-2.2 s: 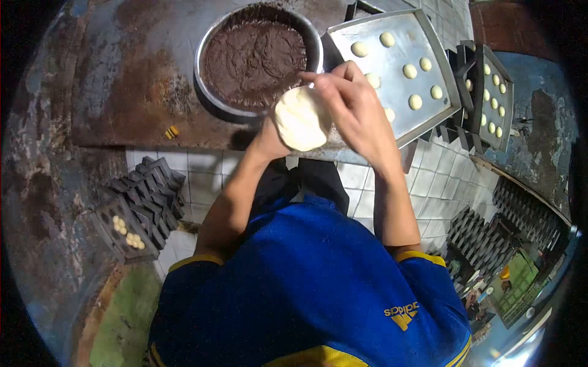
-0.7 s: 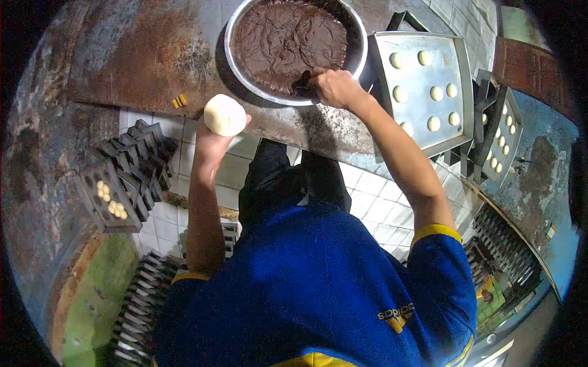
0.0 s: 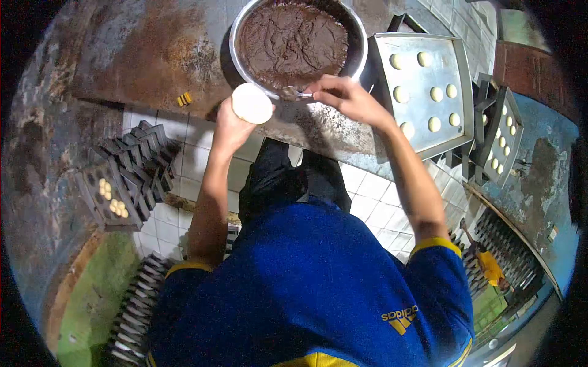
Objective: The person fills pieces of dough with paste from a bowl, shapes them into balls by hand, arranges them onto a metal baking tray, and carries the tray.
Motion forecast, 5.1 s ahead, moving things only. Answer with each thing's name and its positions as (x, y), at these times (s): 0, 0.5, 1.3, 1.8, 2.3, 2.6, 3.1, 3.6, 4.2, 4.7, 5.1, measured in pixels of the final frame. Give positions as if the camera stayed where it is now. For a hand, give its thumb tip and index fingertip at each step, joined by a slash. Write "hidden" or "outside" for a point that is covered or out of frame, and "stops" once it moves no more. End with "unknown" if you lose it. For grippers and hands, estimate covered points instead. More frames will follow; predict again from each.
metal spoon: (298, 94) (290, 100) (334, 140) stops
pale dough piece: (252, 104) (268, 87) (326, 124) (340, 119) (351, 117) (393, 83) (503, 121) (486, 109) (464, 64) (471, 68) (477, 71)
left hand: (271, 108)/(259, 98) (282, 95)/(278, 82) (326, 158)/(342, 114) (337, 115)/(350, 104) (363, 109)/(365, 99) (426, 93)/(407, 66) (525, 155)/(531, 123) (490, 121)/(494, 98) (453, 74)/(456, 72) (389, 121)/(388, 118) (289, 211)/(284, 209)
right hand: (317, 96)/(308, 94) (322, 137)/(319, 116) (351, 128)/(342, 115) (340, 153)/(353, 106) (362, 143)/(375, 91) (418, 103)/(406, 79) (507, 147)/(501, 116) (504, 124)/(506, 108) (465, 67)/(464, 60) (460, 55)/(460, 48) (486, 130)/(480, 126)

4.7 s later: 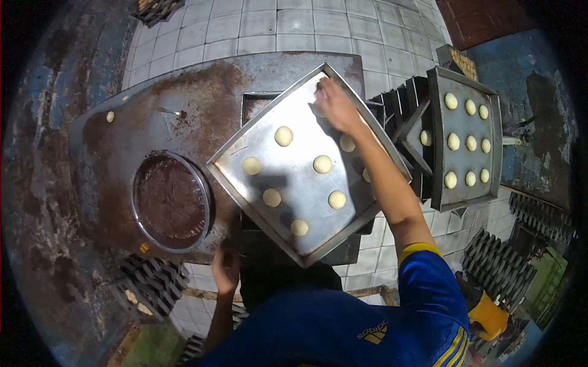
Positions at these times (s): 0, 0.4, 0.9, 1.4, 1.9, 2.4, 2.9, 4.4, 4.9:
metal spoon: (248, 252) (248, 252) (248, 252) hidden hidden hidden hidden hidden (174, 237)
pale dough piece: (324, 115) (318, 124) (322, 114) (317, 173) (496, 97) (475, 87) stops
pale dough piece: hidden hidden hidden hidden (319, 203) (319, 203) (319, 203) (187, 275) (160, 256)
left hand: (235, 254)/(233, 252) (236, 311)/(235, 309) (217, 296)/(216, 291) (219, 305)/(220, 288) (386, 327)/(377, 290) (288, 285)/(285, 280) (281, 248)/(280, 240) (190, 293)/(182, 283) (156, 265)/(153, 260)
right hand: (314, 99)/(322, 80) (377, 200)/(375, 191) (302, 247)/(305, 238) (358, 320)/(358, 312) (471, 266)/(468, 271) (486, 219)/(484, 220) (351, 233)/(360, 212) (234, 266)/(241, 260) (183, 243)/(175, 236)

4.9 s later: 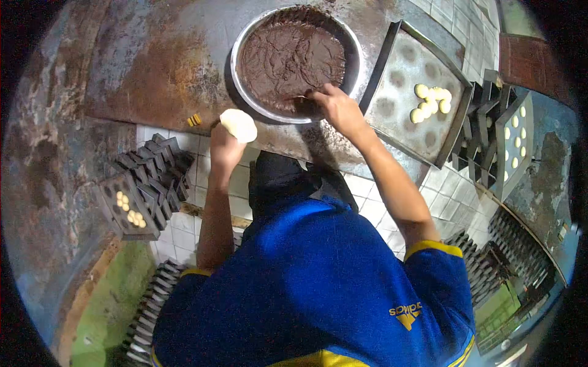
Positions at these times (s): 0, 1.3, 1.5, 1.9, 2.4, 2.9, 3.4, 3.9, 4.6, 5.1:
metal spoon: (303, 97) (331, 139) (338, 144) (348, 151) stops
pale dough piece: (238, 126) (284, 123) (314, 142) (343, 158) (293, 166) (377, 143) (493, 186) (472, 145) (392, 107) (388, 109)
left hand: (244, 131)/(241, 123) (306, 136)/(297, 125) (339, 163)/(331, 149) (357, 203)/(366, 173) (296, 185)/(319, 162) (408, 222)/(400, 173) (522, 252)/(543, 233) (499, 166)/(511, 144) (372, 160)/(363, 129) (355, 176)/(340, 154)
right hand: (328, 104)/(317, 94) (346, 154)/(341, 146) (351, 162)/(356, 141) (366, 189)/(366, 165) (296, 216)/(307, 191) (425, 199)/(405, 175) (513, 213)/(517, 184) (497, 196)/(504, 173) (399, 116)/(397, 103) (418, 119)/(418, 109)

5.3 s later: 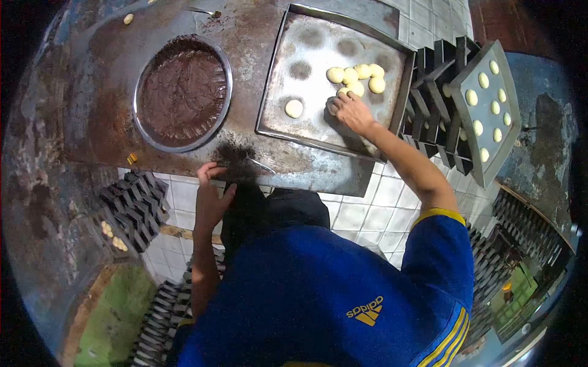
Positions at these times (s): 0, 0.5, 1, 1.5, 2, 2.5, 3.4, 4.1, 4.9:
metal spoon: (261, 165) (261, 165) (261, 165) (253, 157) (246, 149) (207, 130) (149, 157) (248, 170) (248, 170)
pale dough piece: (334, 105) (269, 137) (166, 146) (168, 181) (163, 163) (122, 168) (132, 163) (141, 172) (135, 192)
left hand: (235, 186)/(215, 163) (249, 126)/(254, 130) (106, 148)/(122, 158) (151, 149)/(164, 157) (150, 184)/(148, 166) (122, 177)/(119, 169) (94, 169)/(126, 160) (95, 169)/(133, 174) (109, 201)/(131, 199)
right hand: (341, 114)/(338, 108) (261, 148)/(266, 136) (127, 150)/(131, 146) (116, 201)/(121, 194) (219, 160)/(237, 159) (193, 140)/(188, 132) (133, 179)/(120, 171) (181, 194)/(184, 164) (121, 234)/(103, 200)

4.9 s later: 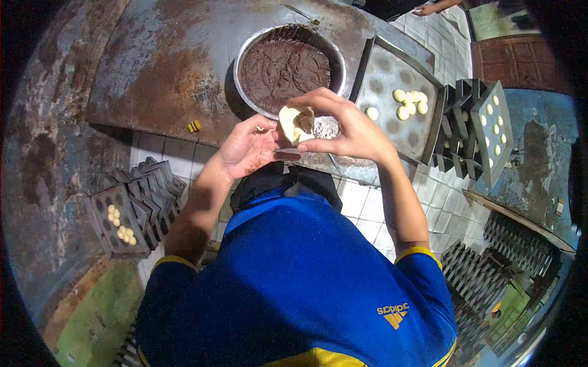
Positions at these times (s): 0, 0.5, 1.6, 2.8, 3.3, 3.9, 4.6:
pale dough piece: (297, 123) (300, 110) (286, 105) (428, 143) (411, 127) (401, 127) (391, 127)
left hand: (268, 118)/(301, 125) (294, 136)/(298, 116) (289, 104)/(294, 99) (493, 149)/(494, 123) (431, 127)/(430, 110) (382, 141)/(375, 114) (367, 133)/(364, 115)
right hand: (303, 150)/(294, 103) (312, 108)/(310, 97) (303, 103)/(303, 66) (478, 144)/(473, 125) (434, 128)/(435, 113) (393, 131)/(393, 115) (407, 118)/(407, 114)

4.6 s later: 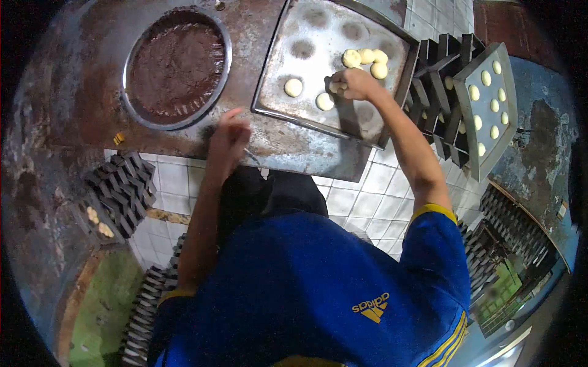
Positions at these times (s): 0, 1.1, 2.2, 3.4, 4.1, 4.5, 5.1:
metal spoon: (251, 155) hidden (161, 109) (234, 142) (247, 154) (255, 160) (255, 160)
pale dough piece: (336, 86) (171, 151) (113, 155) (139, 120) (213, 165) (262, 172) (274, 155)
left hand: (250, 131)/(242, 107) (170, 166)/(167, 147) (114, 161)/(111, 151) (141, 127)/(139, 117) (215, 208)/(224, 162) (261, 167)/(273, 146) (293, 166)/(300, 142)
right hand: (342, 89)/(344, 84) (159, 124)/(173, 121) (161, 116)/(161, 107) (237, 154)/(237, 145) (209, 185)/(205, 162) (254, 215)/(247, 151) (298, 224)/(303, 178)

